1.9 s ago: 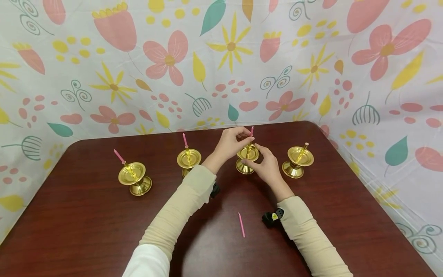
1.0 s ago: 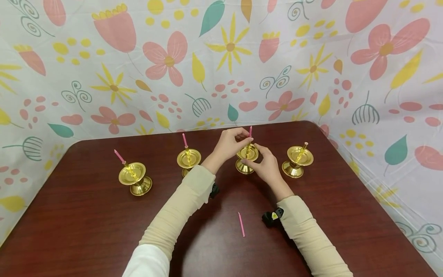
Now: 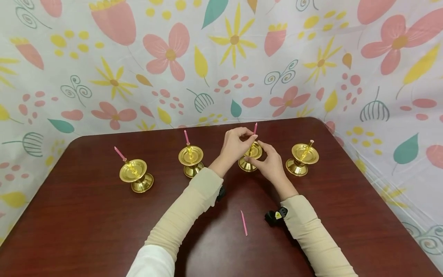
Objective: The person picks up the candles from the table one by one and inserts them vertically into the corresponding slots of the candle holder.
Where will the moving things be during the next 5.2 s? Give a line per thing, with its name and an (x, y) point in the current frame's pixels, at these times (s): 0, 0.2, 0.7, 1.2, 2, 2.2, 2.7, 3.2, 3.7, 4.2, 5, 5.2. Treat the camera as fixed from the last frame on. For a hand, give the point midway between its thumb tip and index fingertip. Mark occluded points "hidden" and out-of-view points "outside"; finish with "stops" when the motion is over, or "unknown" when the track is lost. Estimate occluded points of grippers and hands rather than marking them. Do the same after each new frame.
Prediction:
thin pink candle: (244, 223) (244, 223) (244, 223) (244, 223) (244, 223) (244, 223) (244, 223) (244, 222) (243, 223) (244, 223) (243, 218) (244, 213)
left hand: (263, 136) (262, 137) (263, 137) (259, 139) (255, 169) (256, 182) (250, 210) (252, 231) (251, 232) (245, 229) (245, 228) (246, 223)

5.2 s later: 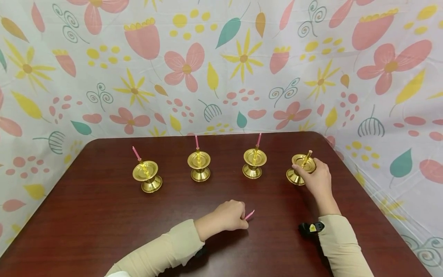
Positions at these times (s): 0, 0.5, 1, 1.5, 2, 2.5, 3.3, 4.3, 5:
thin pink candle: (248, 217) (257, 201) (270, 177) (280, 158) (292, 145) (305, 141) (311, 141) (315, 145) (313, 145)
left hand: (250, 225) (262, 207) (277, 184) (288, 163) (299, 148) (314, 143) (319, 143) (321, 148) (320, 148)

